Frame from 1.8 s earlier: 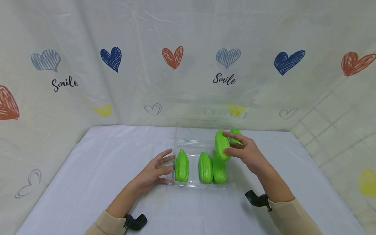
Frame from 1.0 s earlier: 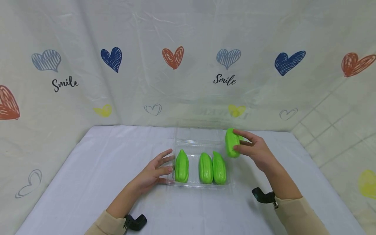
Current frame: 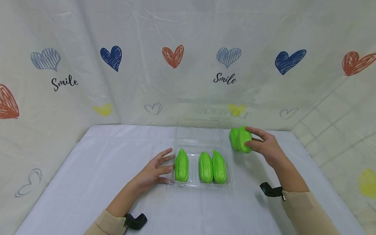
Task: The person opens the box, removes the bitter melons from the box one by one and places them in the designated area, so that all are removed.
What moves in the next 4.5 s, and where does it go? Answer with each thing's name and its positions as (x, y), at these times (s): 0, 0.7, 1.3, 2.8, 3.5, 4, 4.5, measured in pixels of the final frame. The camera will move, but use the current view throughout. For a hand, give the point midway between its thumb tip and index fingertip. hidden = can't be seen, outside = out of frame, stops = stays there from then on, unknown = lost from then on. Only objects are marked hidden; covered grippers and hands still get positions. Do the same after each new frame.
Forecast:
green bitter melon: (245, 139) (250, 137) stops
right hand: (251, 136) (256, 132) (258, 133) (256, 135) (256, 133) (254, 126) (238, 133)

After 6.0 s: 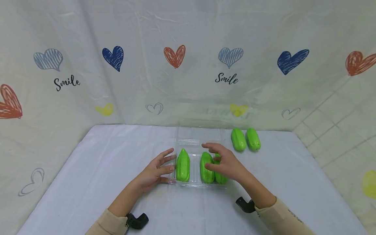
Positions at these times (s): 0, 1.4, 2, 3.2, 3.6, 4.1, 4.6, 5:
green bitter melon: (206, 168) (198, 168) (197, 165) (203, 156) (205, 153) (210, 152) (218, 149) (224, 149)
right hand: (208, 156) (194, 163) (197, 163) (207, 149) (210, 146) (215, 145) (223, 142) (230, 141)

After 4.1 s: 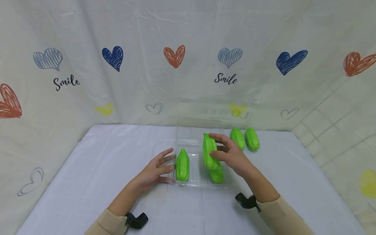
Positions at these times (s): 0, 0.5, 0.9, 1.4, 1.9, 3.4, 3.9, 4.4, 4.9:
green bitter melon: (210, 151) (217, 149) (224, 148) (229, 147) (232, 144) (245, 142) (251, 140) (256, 140) (259, 140)
right hand: (215, 144) (222, 142) (229, 141) (234, 139) (237, 136) (252, 134) (258, 132) (263, 131) (266, 131)

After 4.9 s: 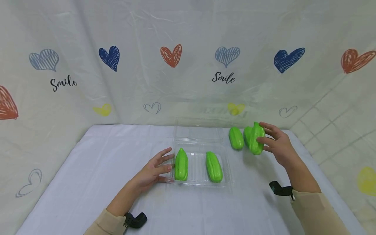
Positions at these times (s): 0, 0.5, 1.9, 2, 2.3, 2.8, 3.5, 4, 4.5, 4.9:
green bitter melon: (257, 138) (260, 139) (264, 138) stops
right hand: (264, 129) (266, 130) (271, 129) (271, 129) (271, 130) (272, 133) (270, 132) (271, 132) (266, 127) (252, 130)

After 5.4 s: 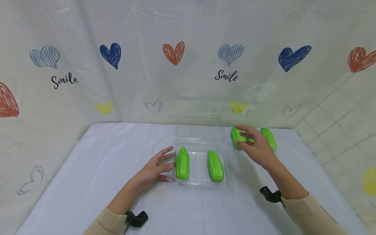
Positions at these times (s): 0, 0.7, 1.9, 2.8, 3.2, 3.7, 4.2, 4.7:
green bitter melon: (216, 166) (216, 166) (216, 166) (207, 168) (204, 169) (206, 168) (205, 168) (209, 166)
right hand: (241, 134) (228, 143) (215, 153) (211, 160) (207, 163) (205, 167) (205, 167) (209, 164)

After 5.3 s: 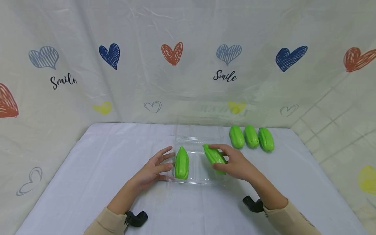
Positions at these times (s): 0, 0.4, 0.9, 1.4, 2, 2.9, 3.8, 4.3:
green bitter melon: (215, 159) (223, 155) (233, 154) (238, 153) (244, 154) (248, 156) (252, 161) (251, 163)
right hand: (215, 157) (224, 153) (233, 150) (240, 149) (247, 149) (251, 150) (254, 156) (253, 157)

